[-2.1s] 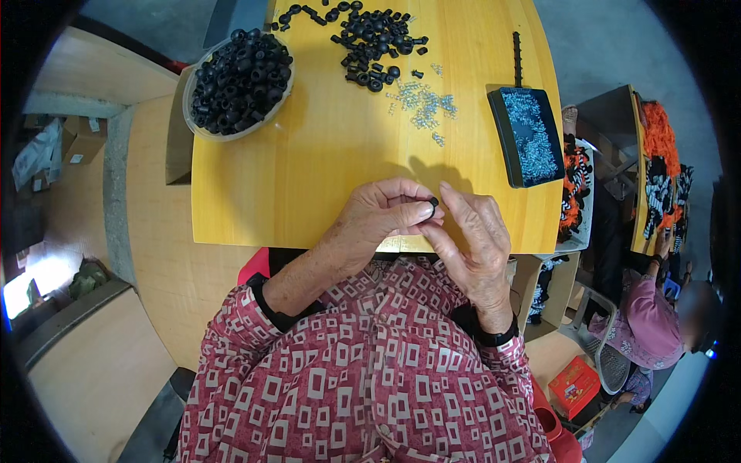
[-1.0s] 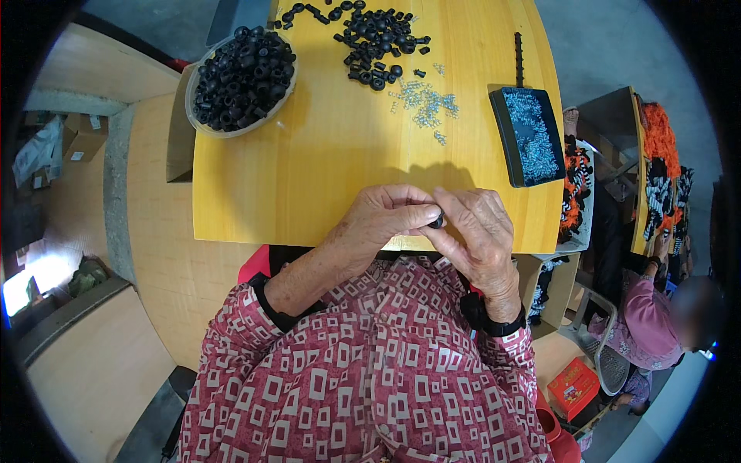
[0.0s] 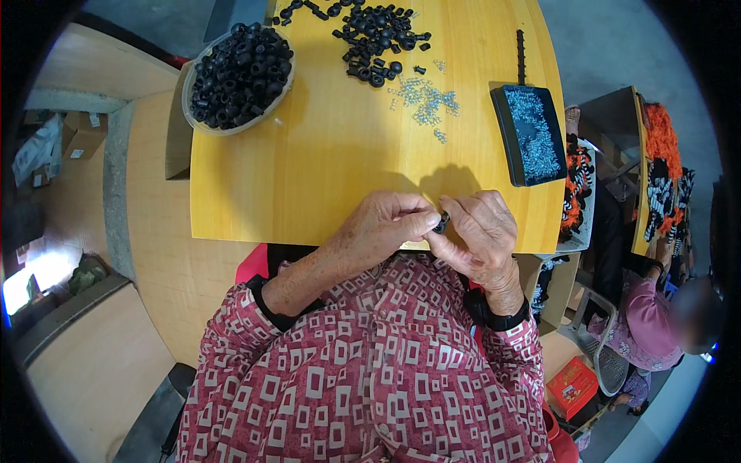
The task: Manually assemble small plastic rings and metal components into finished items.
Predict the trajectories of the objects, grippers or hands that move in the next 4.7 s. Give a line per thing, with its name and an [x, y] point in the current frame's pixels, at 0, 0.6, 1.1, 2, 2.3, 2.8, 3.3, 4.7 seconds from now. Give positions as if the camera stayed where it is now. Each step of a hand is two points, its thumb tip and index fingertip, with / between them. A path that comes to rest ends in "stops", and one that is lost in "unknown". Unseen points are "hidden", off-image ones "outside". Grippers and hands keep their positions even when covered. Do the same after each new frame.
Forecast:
small black plastic cord-lock assembly: [441, 222] [438, 227] [427, 213] [439, 196] [436, 205] [436, 219] [434, 207] [435, 217]
left hand: [433, 218]/[429, 235] [432, 199]/[433, 211] [426, 163]/[464, 177] [426, 194]/[432, 188] [424, 197]/[428, 189] [427, 214]/[434, 208] [430, 218]/[437, 197] [428, 216]/[432, 207]
right hand: [434, 224]/[446, 203] [428, 223]/[443, 212] [413, 210]/[429, 195] [432, 209]/[443, 180] [438, 214]/[440, 199] [445, 233]/[443, 224] [442, 219]/[447, 211] [435, 227]/[445, 221]

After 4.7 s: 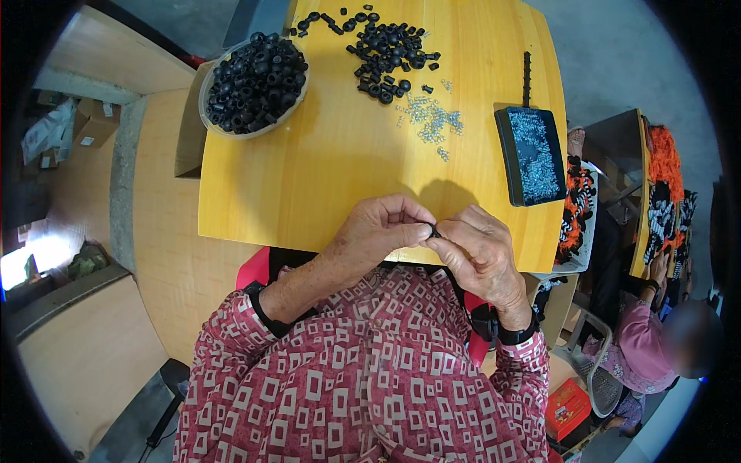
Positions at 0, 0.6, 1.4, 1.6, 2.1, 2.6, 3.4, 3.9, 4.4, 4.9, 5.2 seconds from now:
small black plastic cord-lock assembly: [433, 231] [429, 221] [425, 220] [427, 220] [430, 225] [429, 216] [432, 216] [427, 223] [420, 226] [423, 243] [424, 244]
left hand: [427, 231]/[431, 222] [421, 227]/[425, 213] [421, 230]/[425, 218] [421, 224]/[423, 216] [424, 228]/[426, 218] [420, 218]/[420, 211] [422, 222]/[422, 213] [417, 221]/[421, 212] [416, 218]/[418, 208] [422, 234]/[419, 209] [423, 237]/[424, 217]
right hand: [432, 241]/[443, 236] [436, 238]/[443, 229] [428, 236]/[444, 224] [422, 238]/[443, 222] [423, 233]/[442, 226] [422, 226]/[440, 227] [425, 225]/[442, 226] [430, 233]/[438, 224] [423, 242]/[432, 230] [418, 249]/[432, 228] [422, 248]/[433, 232]

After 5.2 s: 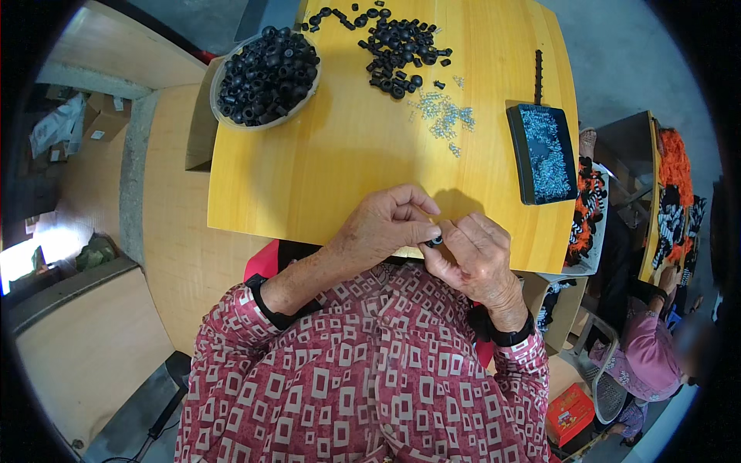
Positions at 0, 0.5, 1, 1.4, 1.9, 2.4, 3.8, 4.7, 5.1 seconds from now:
small black plastic cord-lock assembly: [433, 240] [434, 240] [433, 230] [433, 215] [431, 225] [438, 236] [440, 240] [444, 235] [441, 232]
left hand: [432, 232]/[434, 213] [432, 233]/[435, 213] [431, 221]/[436, 208] [429, 210]/[438, 200] [427, 228]/[431, 218] [430, 232]/[434, 225] [431, 250]/[442, 226] [434, 247]/[445, 227] [431, 244]/[441, 223]
right hand: [431, 244]/[442, 228] [430, 245]/[441, 226] [427, 241]/[438, 214] [435, 232]/[449, 216] [436, 236]/[442, 228] [441, 243]/[448, 241] [444, 248]/[449, 242] [446, 247]/[451, 233] [447, 243]/[451, 228]

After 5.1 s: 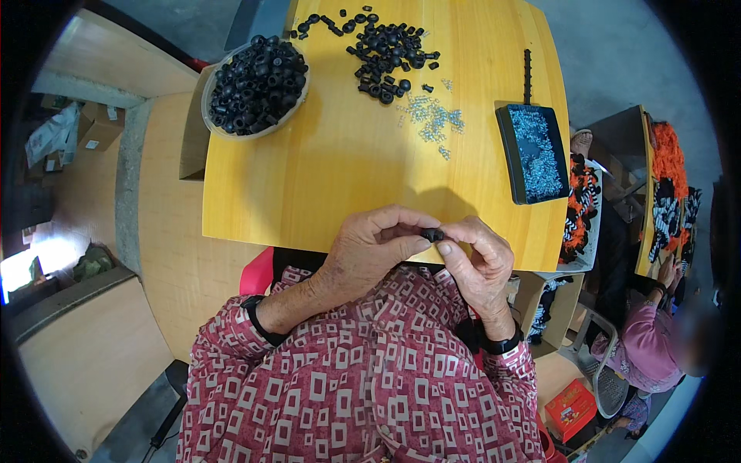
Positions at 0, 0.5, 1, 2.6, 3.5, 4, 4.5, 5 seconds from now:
left hand: [422, 247]/[432, 226] [428, 241]/[436, 223] [426, 234]/[431, 220] [430, 239]/[429, 212] [430, 254]/[431, 230] [427, 229]/[429, 210] [438, 203]/[457, 204] [409, 184]/[439, 189]
right hand: [439, 245]/[442, 230] [447, 238]/[444, 226] [441, 238]/[446, 218] [434, 241]/[446, 219] [434, 257]/[451, 253] [426, 251]/[446, 241] [406, 252]/[417, 237] [414, 244]/[433, 243]

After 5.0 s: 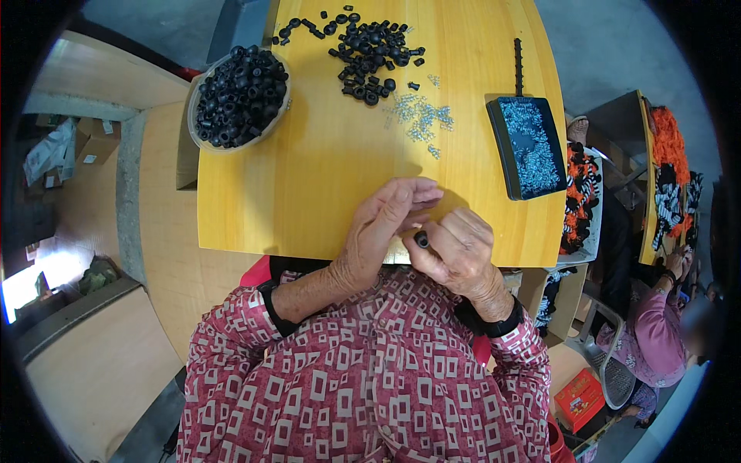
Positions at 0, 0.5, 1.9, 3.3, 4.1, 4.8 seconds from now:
small black plastic cord-lock assembly: [421, 240] [428, 226] hidden hidden hidden hidden
left hand: [399, 184]/[432, 187] [396, 205]/[413, 204] [152, 160]/[144, 154] [388, 192]/[393, 182] [388, 193]/[395, 184] [385, 196]/[393, 188]
right hand: [409, 244]/[428, 242] [414, 225]/[438, 234] [394, 230]/[396, 224] [404, 221]/[406, 181] stops

